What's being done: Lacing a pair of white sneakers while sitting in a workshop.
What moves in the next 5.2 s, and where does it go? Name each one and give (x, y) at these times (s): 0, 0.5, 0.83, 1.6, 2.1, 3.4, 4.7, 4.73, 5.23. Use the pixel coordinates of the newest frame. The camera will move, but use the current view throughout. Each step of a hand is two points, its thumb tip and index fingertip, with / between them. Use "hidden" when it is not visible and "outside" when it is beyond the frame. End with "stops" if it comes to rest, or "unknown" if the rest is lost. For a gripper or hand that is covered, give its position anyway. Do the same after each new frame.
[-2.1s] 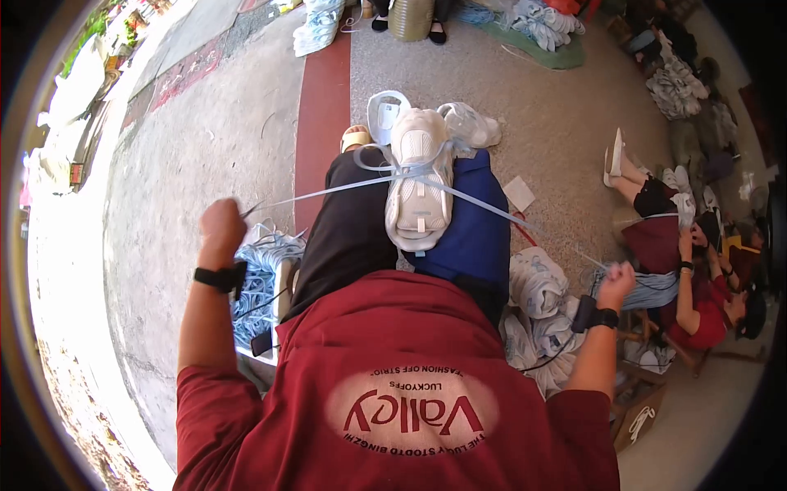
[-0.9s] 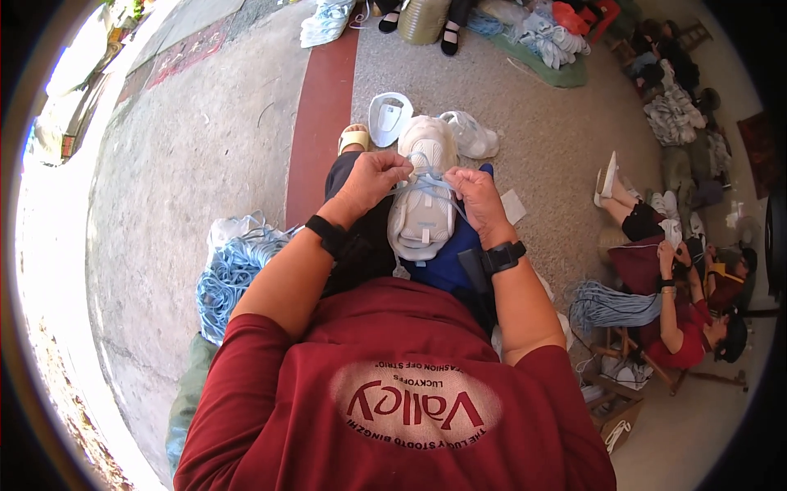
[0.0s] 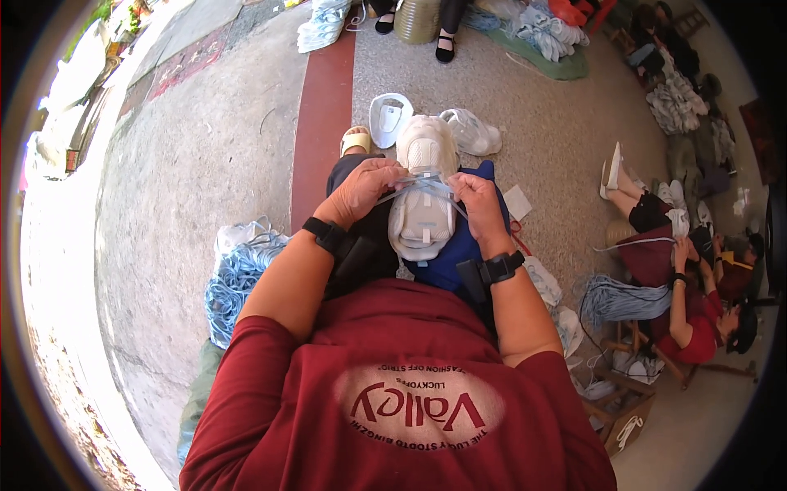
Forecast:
light blue shoelace: (425, 183) (426, 183) (424, 182) (426, 182) (433, 182) (443, 176) (428, 173) (428, 173) (422, 168)
left hand: (403, 167)/(407, 174) (396, 179)/(392, 180) (388, 159)/(389, 158) (394, 173)/(386, 182) (404, 187)/(393, 188) (419, 202)/(419, 182) (222, 249)/(225, 240) (216, 254)/(218, 245) (172, 300)/(172, 305)
right hand: (450, 182)/(451, 195) (448, 181)/(453, 193) (446, 184)/(451, 195) (453, 183)/(456, 188) (541, 209)/(549, 208) (465, 194)/(466, 181) (586, 283)/(586, 283) (592, 290)/(592, 290) (597, 361)/(597, 363)

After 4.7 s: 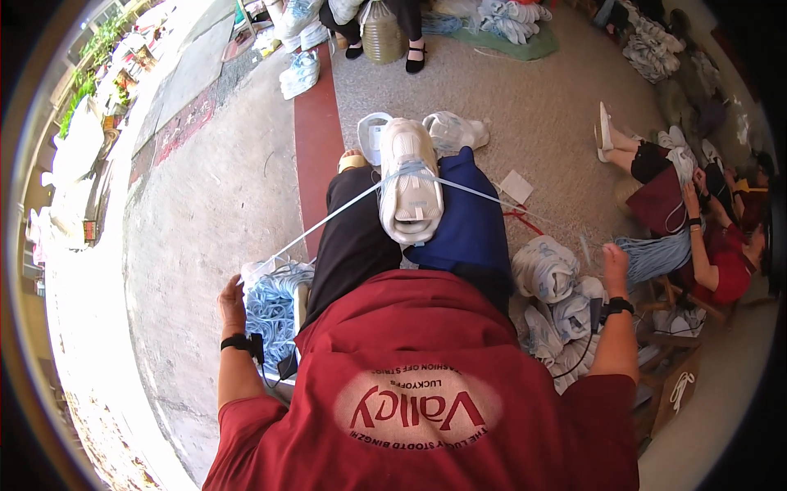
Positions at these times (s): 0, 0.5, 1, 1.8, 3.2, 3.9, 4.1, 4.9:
light blue shoelace: (411, 173) (410, 172) (411, 171) (399, 182) (424, 164) (405, 172) stops
left hand: (240, 286)/(240, 278) (206, 337)/(207, 342) (302, 241)/(300, 254) (291, 323)/(290, 329) (422, 183)/(421, 182) (330, 195)/(336, 192) (365, 197)/(369, 200) (387, 167)/(387, 171)
right hand: (605, 249)/(605, 249) (633, 325)/(634, 326) (487, 236)/(492, 238) (428, 171)/(434, 175) (427, 179)/(428, 179) (407, 187)/(406, 181) (402, 189)/(403, 179) (403, 192)/(403, 176)

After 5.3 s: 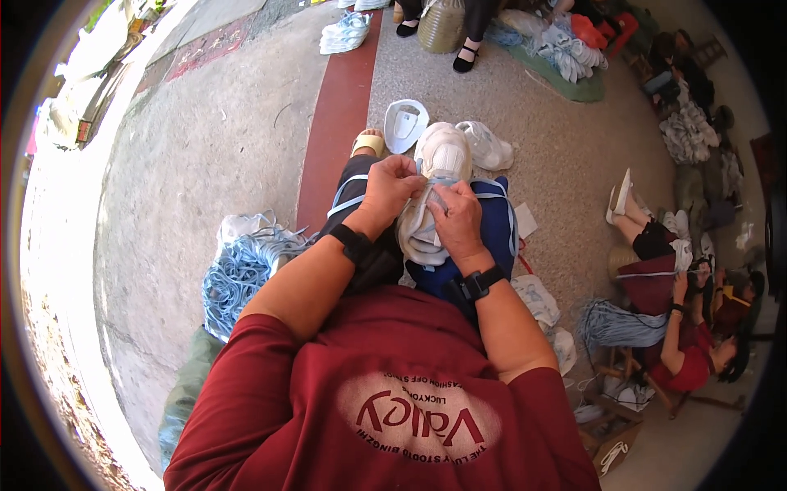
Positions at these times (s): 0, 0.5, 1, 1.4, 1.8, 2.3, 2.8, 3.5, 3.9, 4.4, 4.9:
light blue shoelace: (439, 183) (439, 181) (434, 181) (435, 179) (457, 198) (441, 190) (438, 187) (441, 188) (444, 190) (443, 192) (439, 186)
left hand: (422, 178)/(417, 174) (423, 185)/(414, 182) (415, 191)/(413, 190) (416, 193)/(414, 192) (448, 197)/(441, 193) (228, 191)/(227, 188) (378, 187)/(369, 183) (424, 168)/(422, 180) (422, 179)/(420, 181) (412, 179)/(409, 187) (404, 178)/(403, 183)
right hand: (430, 205)/(434, 187) (434, 197)/(433, 187) (426, 196)/(433, 193) (439, 194)/(438, 196) (492, 229)/(486, 241) (622, 297)/(619, 308) (483, 204)/(487, 200) (463, 186)/(463, 204) (463, 196)/(468, 210) (492, 196)/(499, 193) (617, 283)/(633, 286)

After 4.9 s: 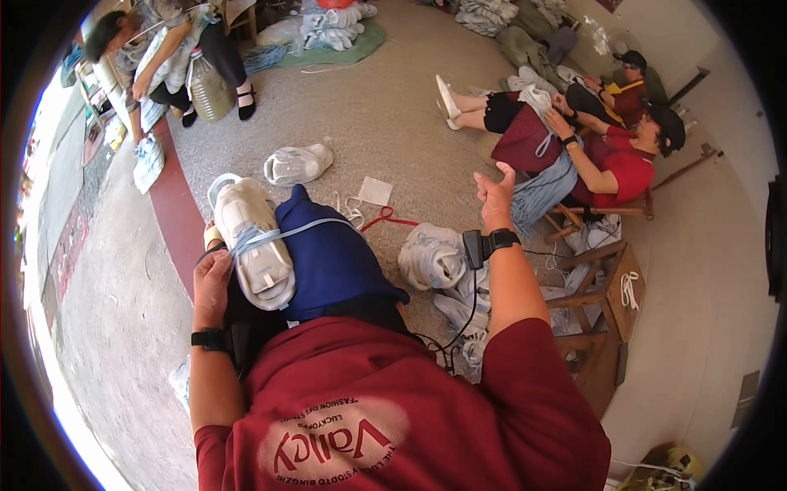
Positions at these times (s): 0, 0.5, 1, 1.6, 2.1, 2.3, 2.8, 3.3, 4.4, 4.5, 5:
white sneaker: (255, 243) (253, 244) (254, 246) (244, 254) (246, 253) (251, 248) (242, 256) (257, 245) stops
light blue shoelace: (255, 237) (250, 239) (252, 242) (244, 246) (246, 246) (251, 241) (242, 249) (257, 240) (252, 237) (252, 237) (260, 228)
left hand: (226, 254)/(229, 257) (230, 259)/(225, 254) (201, 295)/(200, 295) (142, 357)/(140, 358) (134, 393)/(134, 392) (144, 414)/(143, 411) (127, 426)/(128, 427) (190, 334)/(195, 339) (240, 258)/(240, 265) (255, 251)/(253, 256) (269, 241)/(266, 243)
right hand: (474, 175)/(495, 163) (455, 187)/(472, 178) (311, 220)/(311, 219) (448, 178)/(454, 178) (510, 182)/(516, 185) (537, 201)/(541, 207) (586, 180)/(590, 184) (387, 223)/(393, 225) (271, 235)/(279, 232) (273, 242)/(277, 236) (275, 236)/(275, 235)

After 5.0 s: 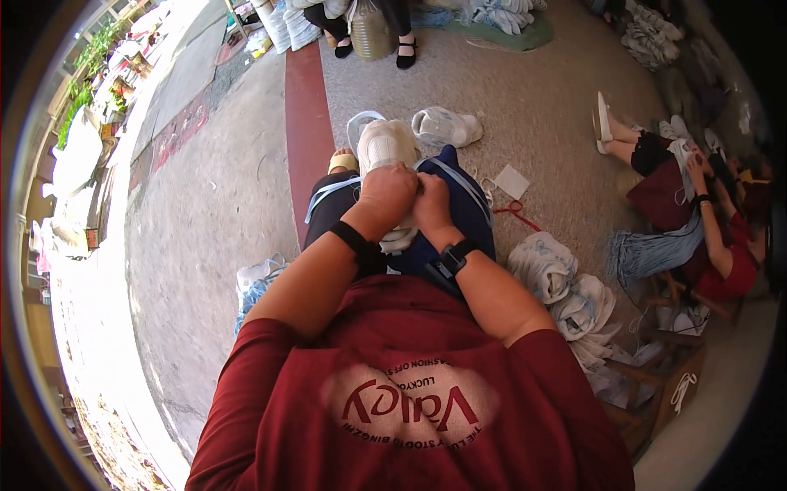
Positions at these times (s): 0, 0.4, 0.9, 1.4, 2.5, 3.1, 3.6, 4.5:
light blue shoelace: (400, 172) (380, 175) (385, 174) (387, 174) (385, 171) (386, 176) (387, 177) (393, 175)
left hand: (405, 187)/(400, 188) (353, 204)/(350, 211) (374, 183)/(374, 188) (372, 187)/(370, 196) (372, 192)/(373, 188) (391, 194)/(393, 185) (375, 200)/(373, 202) (384, 198)/(386, 194)
right hand: (411, 184)/(412, 184) (392, 187)/(392, 180) (389, 195)/(386, 184) (386, 194)/(379, 186) (386, 191)/(386, 188) (404, 187)/(400, 184) (404, 188)/(402, 187) (421, 186)/(422, 188)

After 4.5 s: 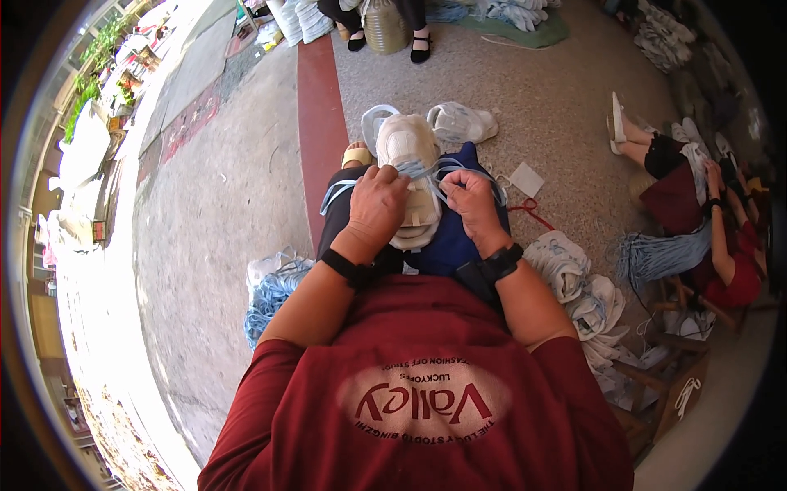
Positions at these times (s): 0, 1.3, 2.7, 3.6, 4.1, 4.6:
left hand: (403, 194)/(405, 190) (427, 243)/(424, 240) (394, 185)/(392, 186) (223, 253)/(221, 253) (393, 179)/(386, 175) (393, 170)/(391, 174)
right hand: (441, 183)/(441, 185) (419, 196)/(424, 191) (425, 197)/(421, 189) (593, 237)/(596, 240) (444, 172)/(444, 169) (430, 161)/(432, 174)

